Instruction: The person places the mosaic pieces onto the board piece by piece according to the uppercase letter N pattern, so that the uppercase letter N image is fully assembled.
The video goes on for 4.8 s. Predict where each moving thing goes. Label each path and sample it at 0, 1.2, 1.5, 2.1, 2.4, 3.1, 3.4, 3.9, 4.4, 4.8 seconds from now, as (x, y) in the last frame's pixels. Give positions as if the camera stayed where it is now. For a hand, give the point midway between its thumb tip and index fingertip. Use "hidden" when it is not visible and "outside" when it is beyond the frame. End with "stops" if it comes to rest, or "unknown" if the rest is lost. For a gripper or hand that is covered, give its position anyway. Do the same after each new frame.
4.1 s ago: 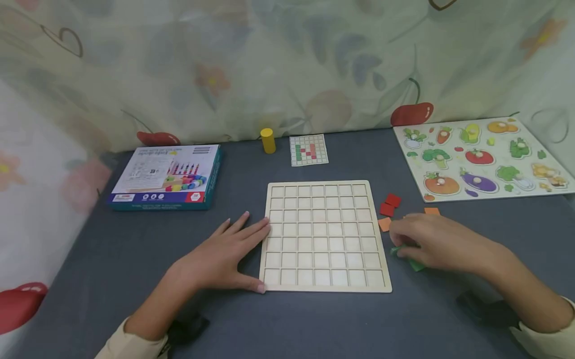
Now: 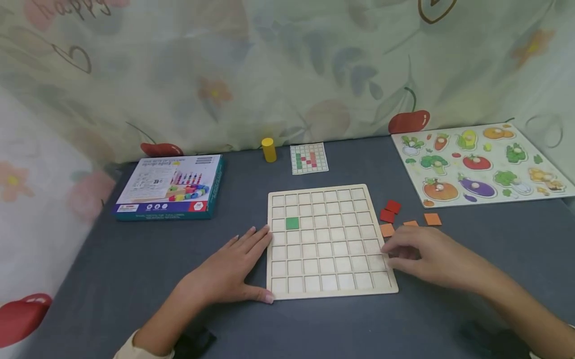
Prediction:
green square tile: hidden (420, 271) (414, 264) (384, 247) (366, 242) (318, 236) (304, 235) (293, 237) stops
right hand: (380, 258) (416, 265) (411, 258) (382, 242) (365, 236) (319, 230) (307, 231) (296, 232) (296, 233) (300, 238)

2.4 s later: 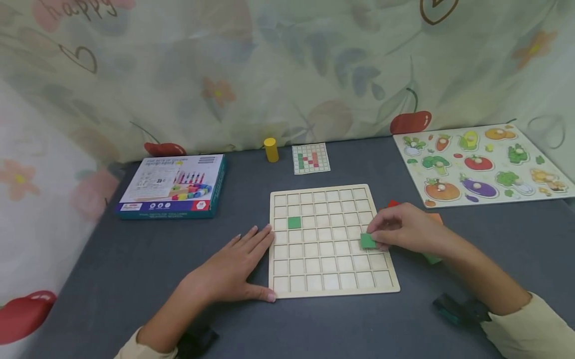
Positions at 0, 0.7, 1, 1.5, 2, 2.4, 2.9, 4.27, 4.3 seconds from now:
green square tile: (367, 241) (320, 235) (305, 234) (295, 236) stops
right hand: (367, 236) (321, 230) (309, 230) (298, 231) (298, 233) (302, 237) (319, 242) (415, 240) (415, 240)

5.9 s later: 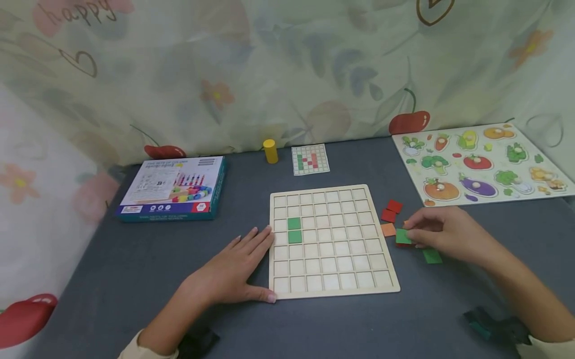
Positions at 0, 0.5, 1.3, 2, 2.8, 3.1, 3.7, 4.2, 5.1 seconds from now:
green square tile: (403, 236) (365, 240) (303, 250) (290, 265) (293, 253) stops
right hand: (400, 232) (363, 235) (306, 245) (290, 264) (294, 251) (305, 253) (373, 250) (417, 249) (423, 246)

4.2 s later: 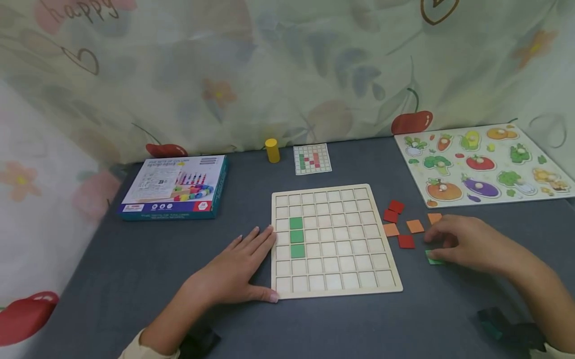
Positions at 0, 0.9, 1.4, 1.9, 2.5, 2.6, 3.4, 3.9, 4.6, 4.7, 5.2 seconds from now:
green square tile: (434, 257) (435, 249) (419, 247) (380, 250) (349, 253) (341, 254) (299, 267) stops
right hand: (419, 249) (426, 247) (413, 241) (377, 244) (349, 247) (342, 248) (300, 261) (303, 258) (379, 201) (389, 202) (390, 206)

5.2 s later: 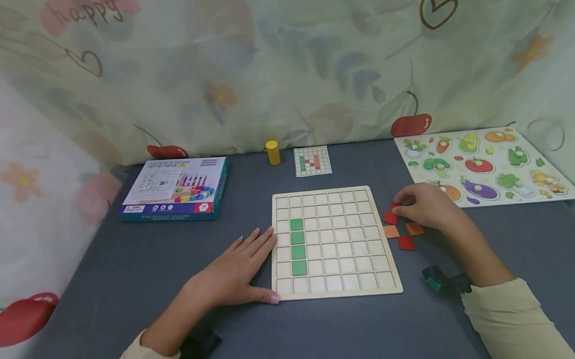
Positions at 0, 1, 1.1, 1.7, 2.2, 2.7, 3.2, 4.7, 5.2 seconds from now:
red square tile: (395, 206) (386, 202) (383, 203) (349, 213) (320, 231) (311, 238) stops
right hand: (390, 208) (382, 199) (378, 200) (347, 209) (319, 225) (311, 235) (327, 228) (386, 216) (384, 210)

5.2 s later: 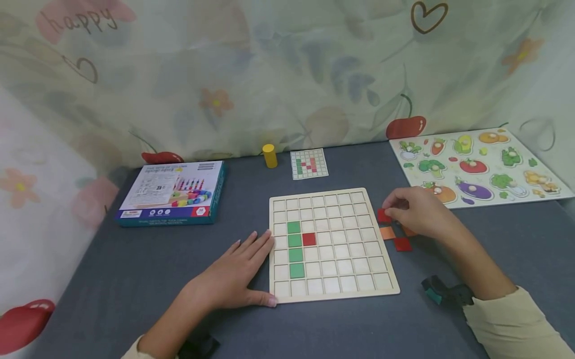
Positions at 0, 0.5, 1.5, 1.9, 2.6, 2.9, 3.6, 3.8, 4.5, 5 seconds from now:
red square tile: (384, 215) (366, 222) (327, 251) stops
red square tile: (402, 244) (402, 244) (402, 244) (402, 244) (402, 244) (402, 244) (404, 243) (404, 244) (376, 260) (352, 264)
right hand: (380, 211) (364, 218) (327, 245) (325, 248) (383, 243) (401, 244) (401, 244) (400, 245) (374, 260) (353, 263)

